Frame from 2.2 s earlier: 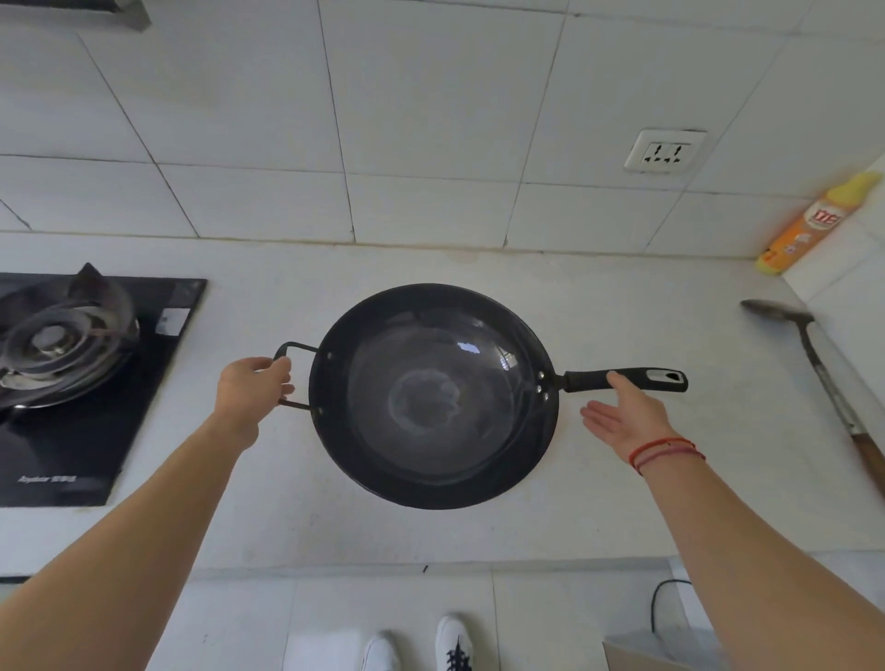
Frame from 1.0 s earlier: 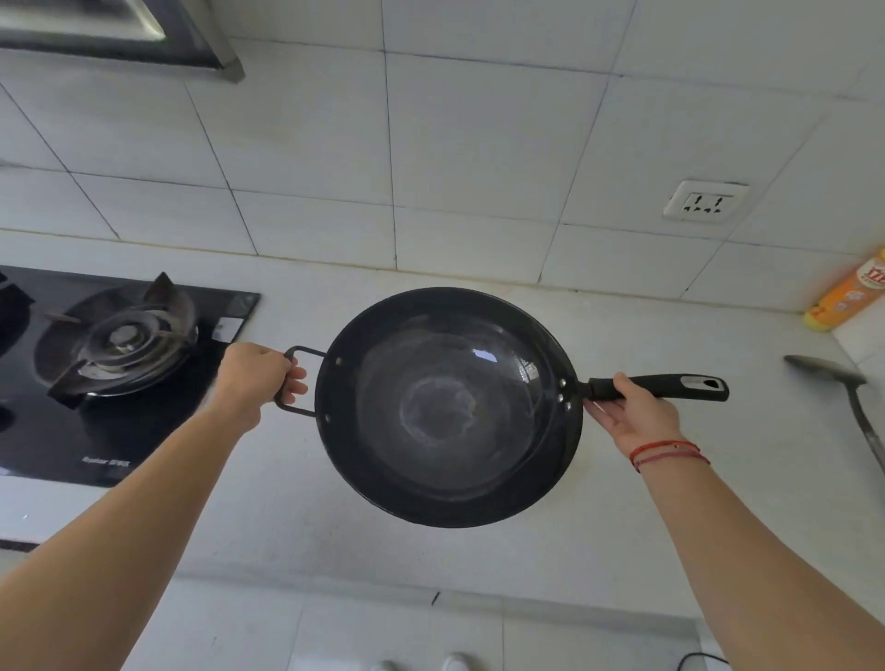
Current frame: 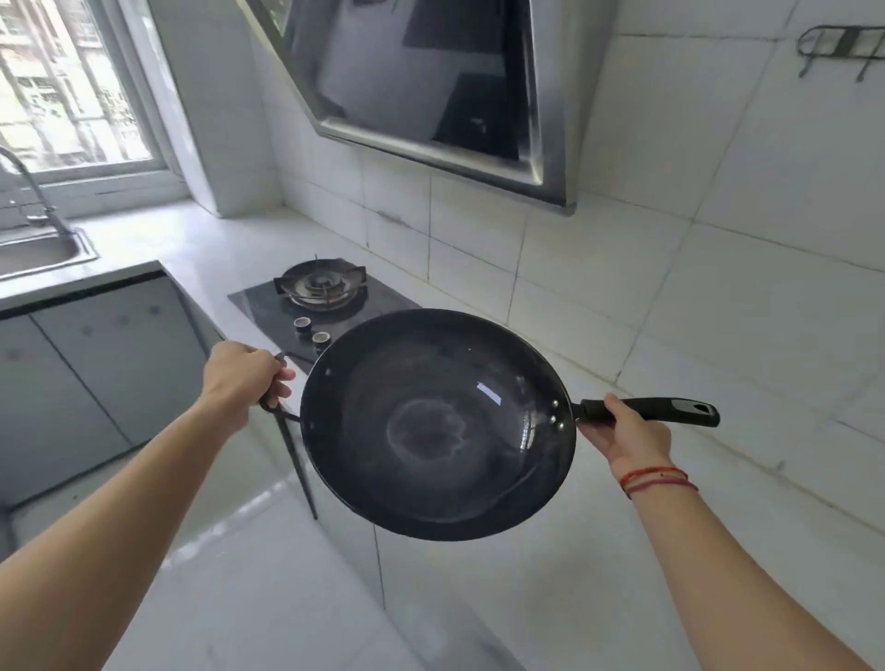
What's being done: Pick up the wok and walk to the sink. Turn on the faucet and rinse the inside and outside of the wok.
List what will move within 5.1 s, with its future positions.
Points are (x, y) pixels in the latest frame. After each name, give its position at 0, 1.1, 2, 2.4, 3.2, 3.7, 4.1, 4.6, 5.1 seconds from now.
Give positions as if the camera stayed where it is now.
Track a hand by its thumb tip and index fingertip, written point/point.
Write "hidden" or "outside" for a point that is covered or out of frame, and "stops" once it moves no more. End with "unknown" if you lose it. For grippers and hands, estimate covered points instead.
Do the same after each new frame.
black wok: (438, 423) outside outside outside outside outside outside outside outside
left hand: (269, 371)/(282, 375) outside outside outside outside outside outside outside outside
right hand: (598, 401)/(604, 410) (205, 374)/(212, 374) (101, 301)/(105, 302) (71, 259)/(78, 261) (20, 214)/(18, 212) (35, 203)/(35, 201) (46, 202)/(46, 200) (52, 213)/(53, 212) (58, 223)/(65, 224)

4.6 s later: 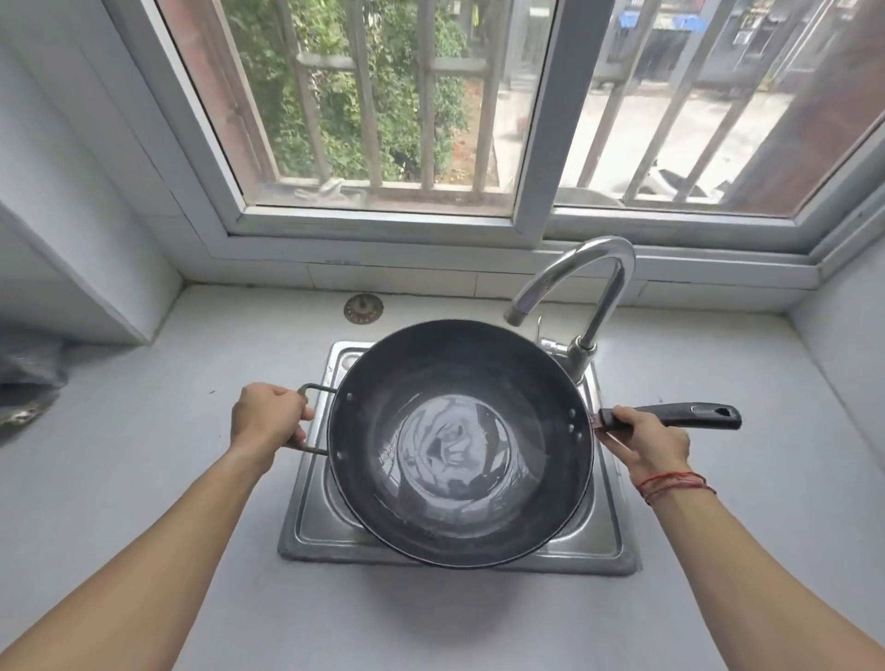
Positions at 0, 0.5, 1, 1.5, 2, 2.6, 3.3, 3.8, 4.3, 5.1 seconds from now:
chrome faucet lever: (541, 336) (541, 336) (541, 336) (541, 336) (541, 336) (536, 345) (530, 345) stops
right hand: (611, 413)/(615, 415) (597, 419)/(604, 417) (588, 425)/(593, 425) (585, 421)/(586, 431) (576, 369)/(566, 389) (537, 325)/(538, 347) (523, 325)/(531, 343) (523, 328)/(530, 343) stops

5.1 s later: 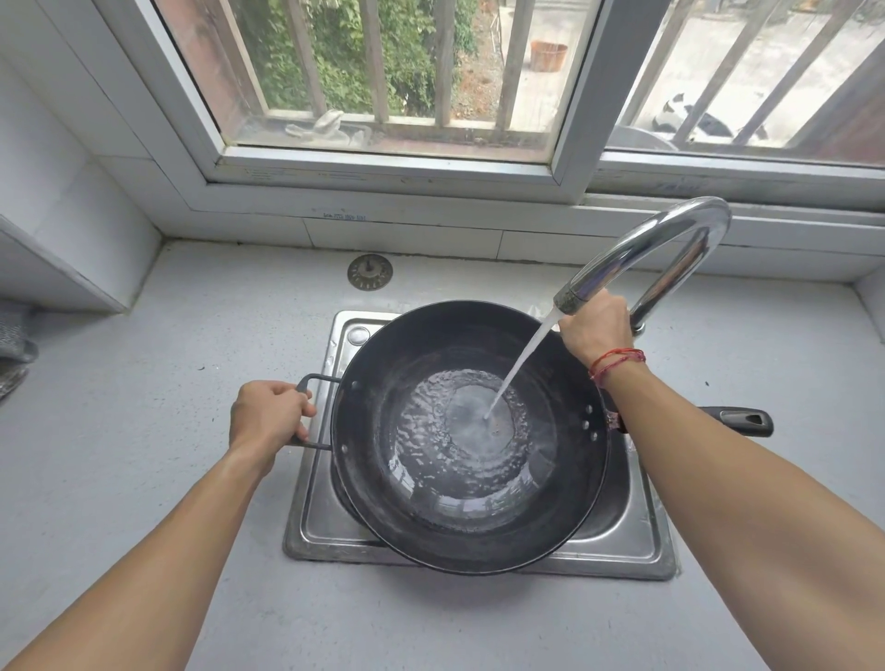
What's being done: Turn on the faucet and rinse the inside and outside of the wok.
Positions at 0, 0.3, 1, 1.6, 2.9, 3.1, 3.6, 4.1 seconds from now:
black wok: (469, 437) (469, 436) (469, 438) (468, 437) (468, 437) (466, 440) (465, 463) (481, 492)
left hand: (296, 407)/(309, 401) (295, 407)/(309, 402) (294, 407)/(309, 402) (293, 406)/(309, 401) (296, 401)/(302, 405) (293, 406)/(303, 409) (275, 415)/(286, 421) (278, 428)/(290, 434)
right hand: (570, 309)/(574, 327) (568, 308)/(571, 329) (560, 303)/(571, 329) (567, 320)/(571, 348) (637, 402)/(636, 405) (636, 403)/(635, 405) (649, 418)/(648, 426) (684, 452)/(690, 460)

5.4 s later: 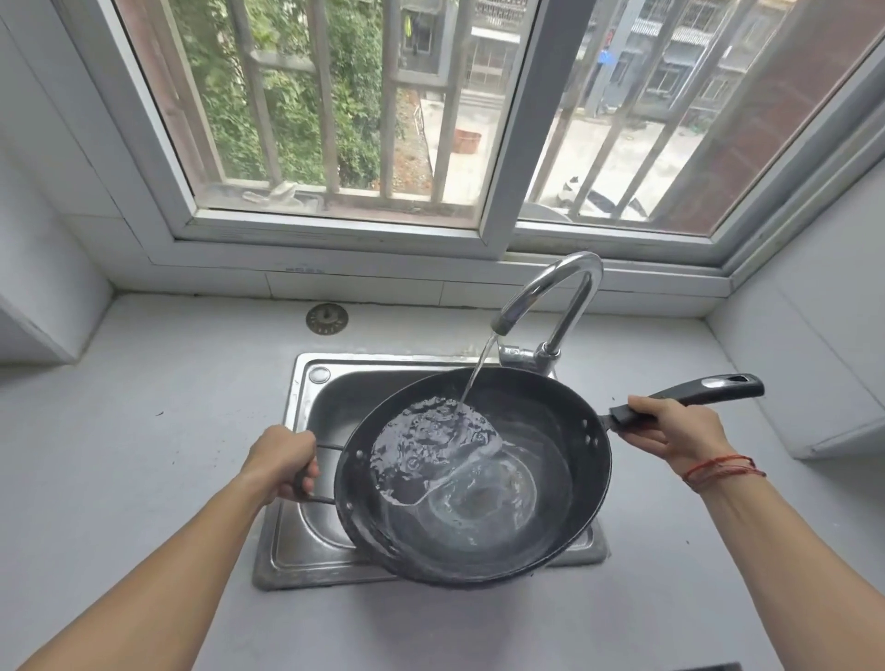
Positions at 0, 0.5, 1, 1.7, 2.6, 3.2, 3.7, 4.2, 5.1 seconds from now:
black wok: (473, 476) (463, 474) (460, 459) (387, 469) (352, 430) (340, 448) (350, 470) (388, 482) (349, 478)
left hand: (300, 456)/(314, 463) (292, 464)/(306, 468) (286, 448)/(301, 454) (195, 426)/(209, 432) (161, 364)/(164, 378) (144, 383)/(145, 397) (144, 409)/(147, 418) (192, 414)/(193, 424) (144, 420)/(146, 435)
right hand: (625, 403)/(625, 412) (614, 384)/(622, 399) (611, 375)/(612, 381) (528, 427)/(527, 430) (495, 405)/(492, 408) (488, 417)/(484, 420) (504, 433)/(501, 435) (545, 449)/(539, 452) (505, 430)/(504, 434)

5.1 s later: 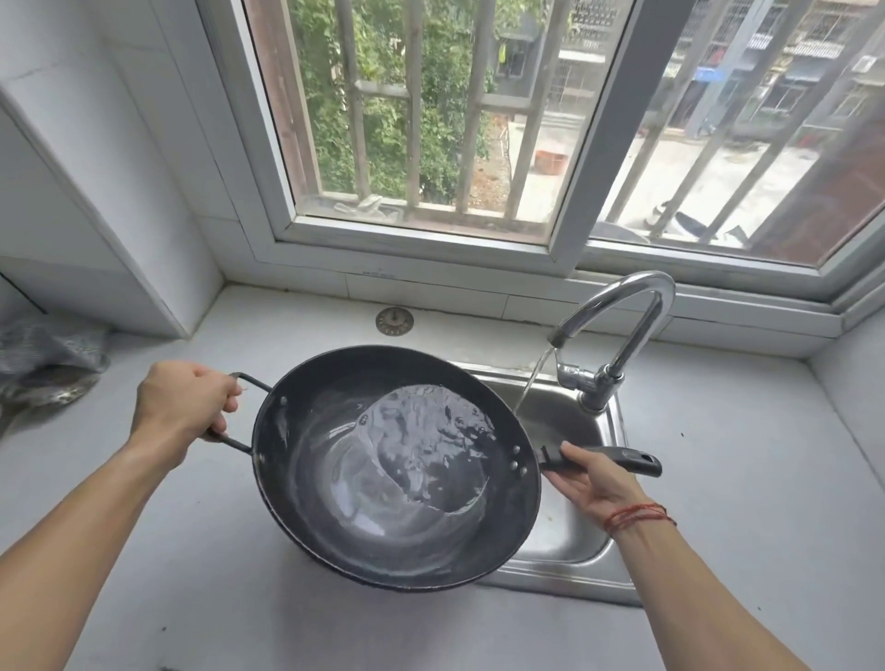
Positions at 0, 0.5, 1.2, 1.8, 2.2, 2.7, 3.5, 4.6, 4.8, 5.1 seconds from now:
black wok: (396, 468) (404, 404) (393, 365) (428, 341) (424, 328) (419, 324) (480, 347) (504, 407) (502, 429) (506, 459)
left hand: (234, 387)/(234, 400) (252, 349)/(259, 358) (242, 324)/(252, 315) (282, 312)/(287, 303) (274, 299)/(286, 291) (269, 299)/(278, 289) (331, 349)/(339, 343) (355, 413)/(362, 409) (343, 429)/(356, 429) (347, 438)/(361, 446)
right hand: (555, 448)/(553, 451) (561, 402)/(552, 403) (542, 383)/(541, 382) (576, 372)/(571, 365) (572, 370)/(573, 364) (558, 366)/(562, 361) (634, 363)/(645, 363) (666, 378)/(674, 382) (664, 385)/(671, 391) (680, 399)/(684, 408)

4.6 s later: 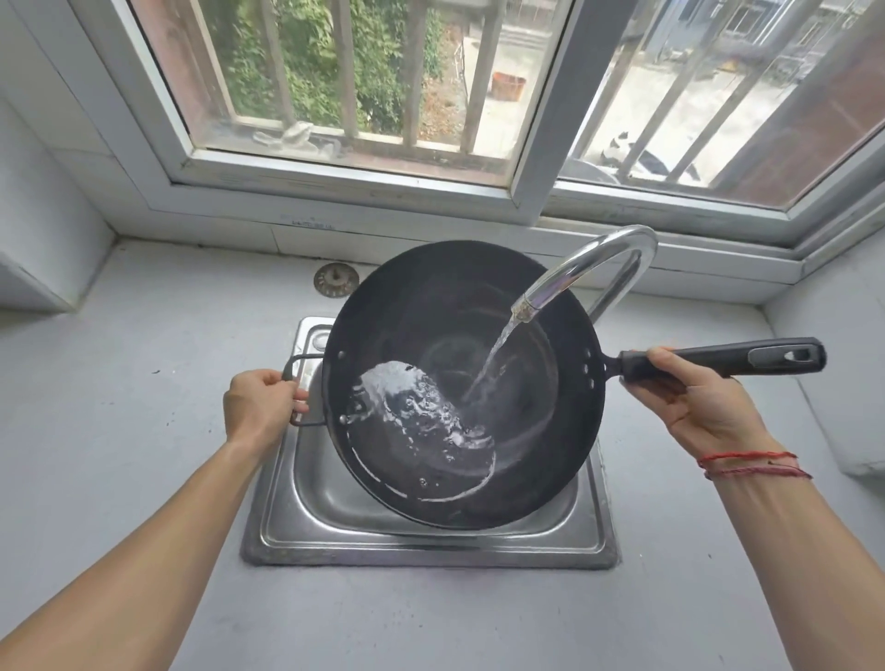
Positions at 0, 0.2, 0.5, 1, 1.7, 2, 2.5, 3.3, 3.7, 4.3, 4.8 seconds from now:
black wok: (463, 385) (461, 410) (467, 444) (487, 469) (515, 466) (520, 460) (523, 441) (528, 413) (484, 415) (418, 417) (415, 423)
left hand: (292, 396)/(300, 391) (279, 417)/(294, 415) (285, 426)/(301, 433) (320, 432)/(330, 441) (348, 433)/(357, 442) (347, 437)/(356, 441) (350, 435)/(359, 440) (358, 416)/(367, 415) (304, 396)/(311, 383) (226, 382)/(234, 367) (224, 355)/(235, 360)
right hand: (643, 350)/(650, 351) (641, 358)/(647, 363) (657, 372)/(661, 382) (691, 379)/(703, 396) (715, 381)/(729, 396) (727, 377)/(741, 391) (750, 383)/(747, 387) (791, 401)/(772, 383) (698, 407)/(704, 408) (590, 392)/(592, 401) (581, 397)/(581, 408)

